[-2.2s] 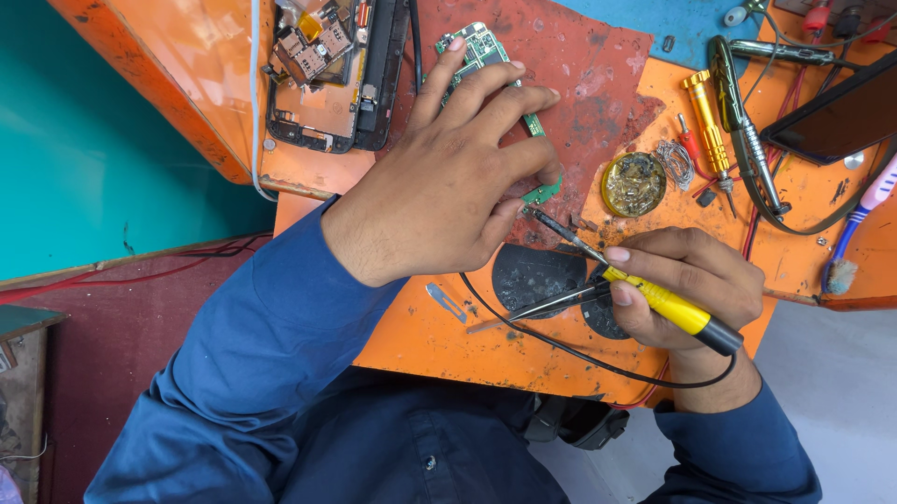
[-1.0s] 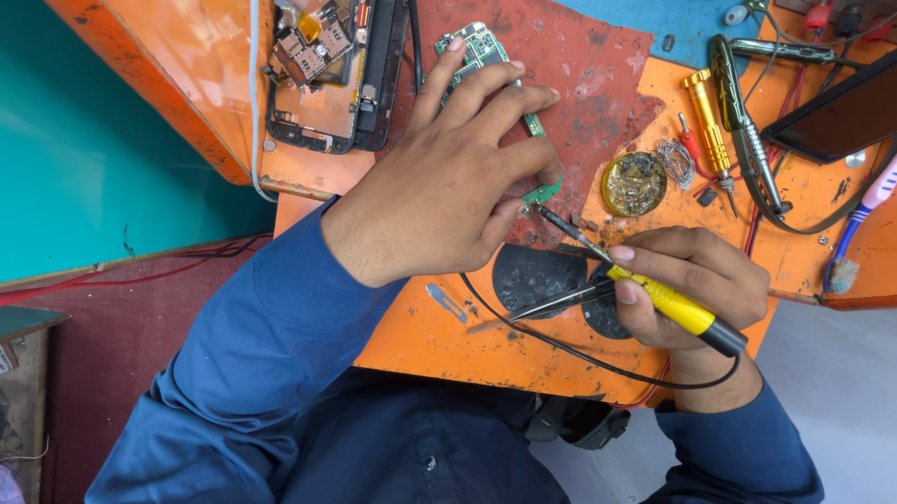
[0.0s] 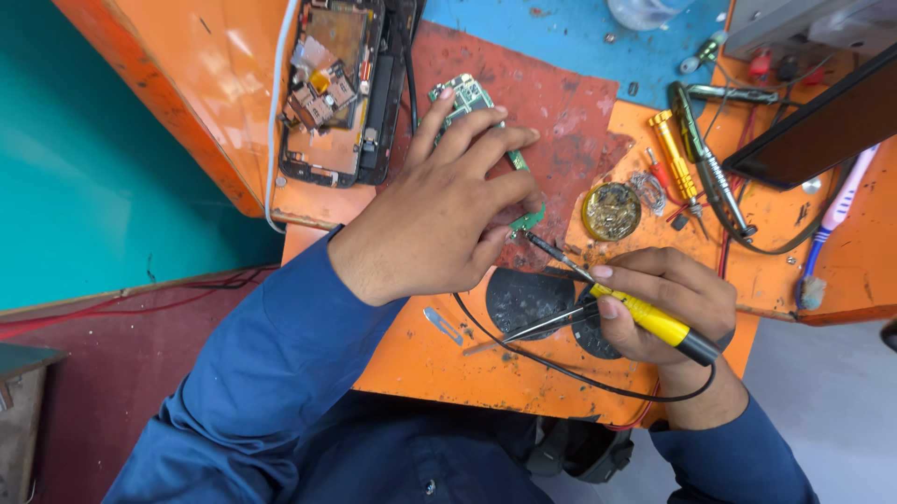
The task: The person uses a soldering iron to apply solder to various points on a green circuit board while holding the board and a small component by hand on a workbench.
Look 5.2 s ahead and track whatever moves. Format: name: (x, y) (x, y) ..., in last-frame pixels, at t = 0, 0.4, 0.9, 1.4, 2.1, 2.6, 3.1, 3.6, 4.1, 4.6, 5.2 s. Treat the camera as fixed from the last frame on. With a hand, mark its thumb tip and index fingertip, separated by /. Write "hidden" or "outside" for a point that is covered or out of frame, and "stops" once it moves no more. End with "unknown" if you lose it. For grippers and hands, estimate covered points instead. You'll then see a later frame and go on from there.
yellow-handled soldering iron: (638, 311) (637, 301) (626, 297) (638, 291) (634, 286) (638, 291) (639, 285) (642, 285) (639, 273) (645, 277) (644, 269)
green circuit board: (482, 126) (483, 108) (488, 128) (493, 105) (488, 101) (485, 95) (487, 89) (514, 80) (525, 92) (532, 94) (528, 84)
left hand: (498, 236)/(524, 206) (499, 228)/(524, 199) (502, 232)/(528, 205) (504, 222)/(530, 189) (500, 217)/(525, 187) (498, 210)/(521, 187) (501, 205)/(524, 181) (514, 203)/(546, 168) (525, 205)/(556, 173) stops
right hand: (599, 285)/(604, 264) (601, 280)/(606, 259) (593, 282)/(597, 261) (601, 270)/(605, 252) (600, 264)/(606, 247) (602, 262)/(607, 241) (601, 261)/(605, 239) (608, 270)/(614, 244) (613, 267)/(617, 242) (618, 272)/(623, 246) (615, 264)/(619, 237)

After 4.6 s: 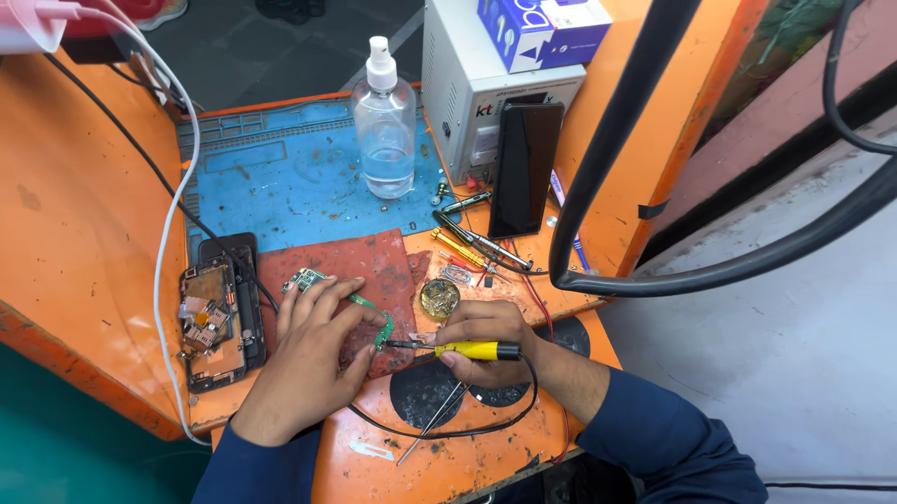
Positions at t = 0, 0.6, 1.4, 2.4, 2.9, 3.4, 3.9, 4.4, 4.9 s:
green circuit board: (329, 293) (323, 289) (312, 309) stops
left hand: (370, 353)/(375, 324) (366, 351)/(371, 321) (360, 366)/(362, 340) stops

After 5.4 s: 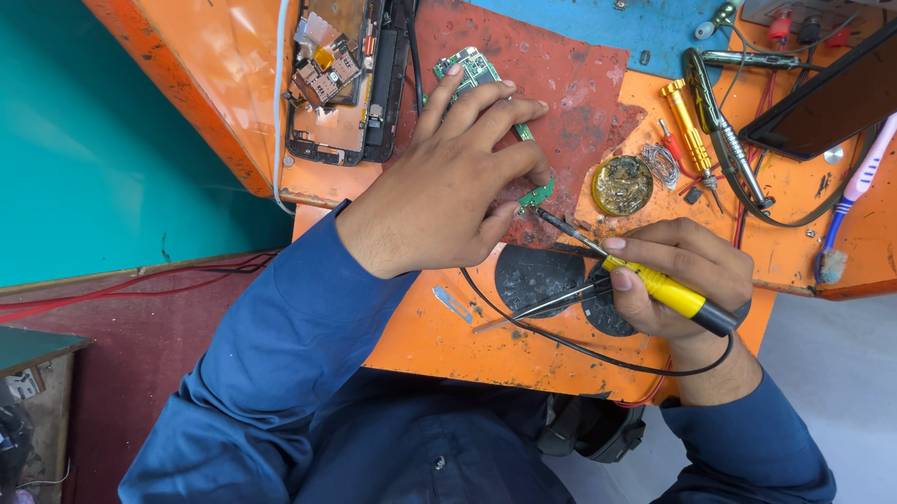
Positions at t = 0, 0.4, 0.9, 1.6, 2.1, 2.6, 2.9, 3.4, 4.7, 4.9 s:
yellow-handled soldering iron: (650, 281) (650, 281) (650, 281) (649, 279) (648, 278) (661, 287) (723, 295) hidden hidden hidden
green circuit board: (489, 98) (489, 98) (488, 98) (489, 97) (489, 94) (493, 94) (495, 88) (523, 183) (554, 193) (554, 190)
left hand: (508, 209)/(531, 180) (508, 208)/(532, 180) (507, 208)/(530, 180) (507, 209)/(532, 180) (508, 206)/(532, 178) (510, 207)/(533, 178) (508, 206)/(541, 166) (519, 258)/(521, 225) (529, 221)/(508, 206) (537, 203)/(509, 195)
right hand: (614, 256)/(617, 236) (614, 257)/(619, 236) (612, 257)/(616, 236) (611, 256)/(618, 235) (611, 256)/(617, 233) (627, 262)/(638, 241) (689, 306)/(761, 283) outside (674, 453)/(699, 445) (832, 348)/(847, 348)

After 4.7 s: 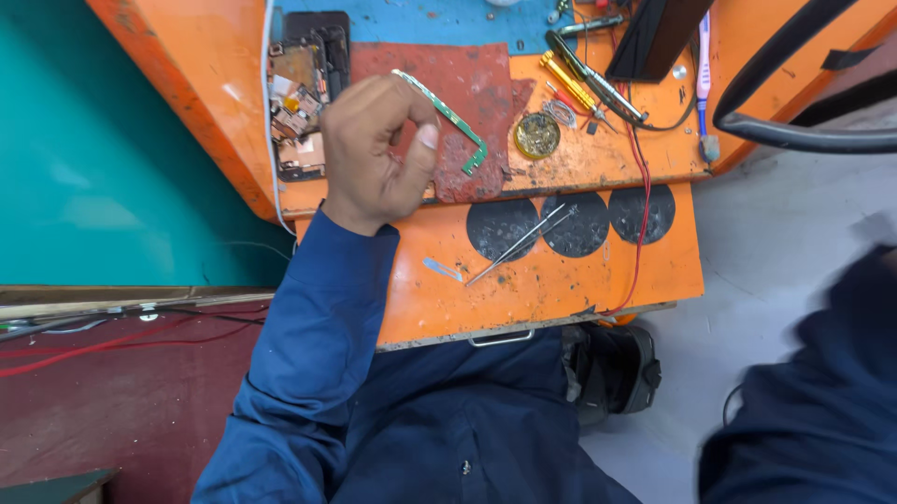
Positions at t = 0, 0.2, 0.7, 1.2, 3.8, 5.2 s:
green circuit board: (440, 108) (443, 110) (432, 114) (442, 108) (383, 102) (376, 96)
blue and pink toothbrush: (704, 77) (704, 77) (696, 90) (701, 91) hidden (511, 190)
left hand: (431, 131)/(417, 133) (434, 121)/(416, 127) (434, 124)/(415, 135) (443, 125)/(427, 127) (438, 142)/(430, 134) (427, 168)/(452, 137)
right hand: (608, 267)/(622, 252) (699, 166)/(709, 161) (679, 155)/(703, 160) (698, 158)/(713, 145) unknown

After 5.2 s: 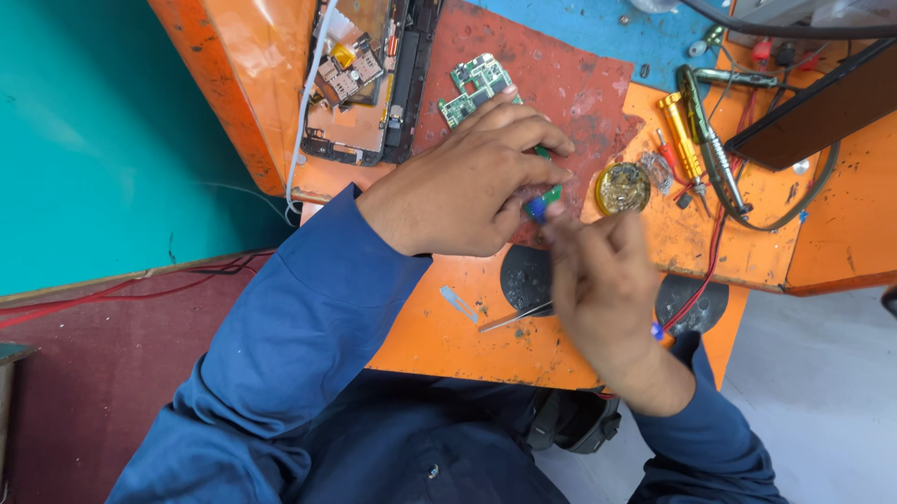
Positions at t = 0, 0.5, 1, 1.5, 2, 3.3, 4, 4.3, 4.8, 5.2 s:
green circuit board: (493, 98) (495, 102) (495, 103) (491, 101) (490, 97) (497, 100) (502, 112) stops
blue and pink toothbrush: (598, 270) (603, 277) (622, 259) (594, 271) (604, 272) (626, 253) (630, 267) (622, 266) (625, 270) (623, 274)
left hand: (516, 206)/(560, 183) (514, 202)/(559, 185) (514, 202)/(561, 182) (518, 201)/(560, 182) (523, 199)/(560, 177) (538, 196)/(564, 186) (523, 198)/(558, 202) (519, 197)/(554, 205) stops
right hand: (559, 226)/(564, 206) (561, 238)/(557, 221) (558, 234)/(557, 215) (559, 228)/(562, 210) (558, 232)/(558, 210) (560, 238)/(554, 218) (554, 253)/(548, 235) (553, 259)/(544, 240) (551, 266)/(545, 246) (555, 256)/(548, 237)

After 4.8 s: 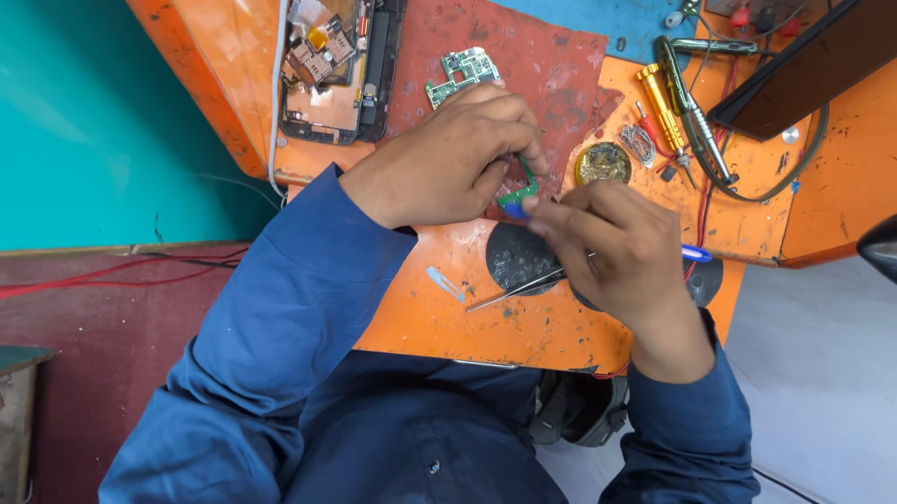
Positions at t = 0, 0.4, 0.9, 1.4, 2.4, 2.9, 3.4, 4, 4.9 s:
green circuit board: (478, 85) (480, 88) (480, 92) (479, 92) (481, 86) (478, 77) (477, 78) (517, 81) (496, 81)
blue and pink toothbrush: (608, 234) (606, 237) (592, 235) (602, 240) (594, 272) (610, 245) (581, 264) (545, 261) (545, 261)
left hand: (498, 167)/(533, 169) (498, 171)/(531, 173) (499, 173)/(531, 174) (499, 172)/(533, 175) (503, 175)/(536, 165) (503, 172)/(534, 163) (499, 174)/(532, 163) (528, 176)/(565, 155) (528, 201)/(552, 175)
right hand: (536, 235)/(528, 214) (539, 225)/(531, 205) (528, 230)/(521, 213) (537, 236)/(526, 214) (535, 313)/(517, 282) (529, 257)/(530, 209) (499, 324)/(497, 248) (767, 232)/(779, 233) (780, 208)/(790, 220)

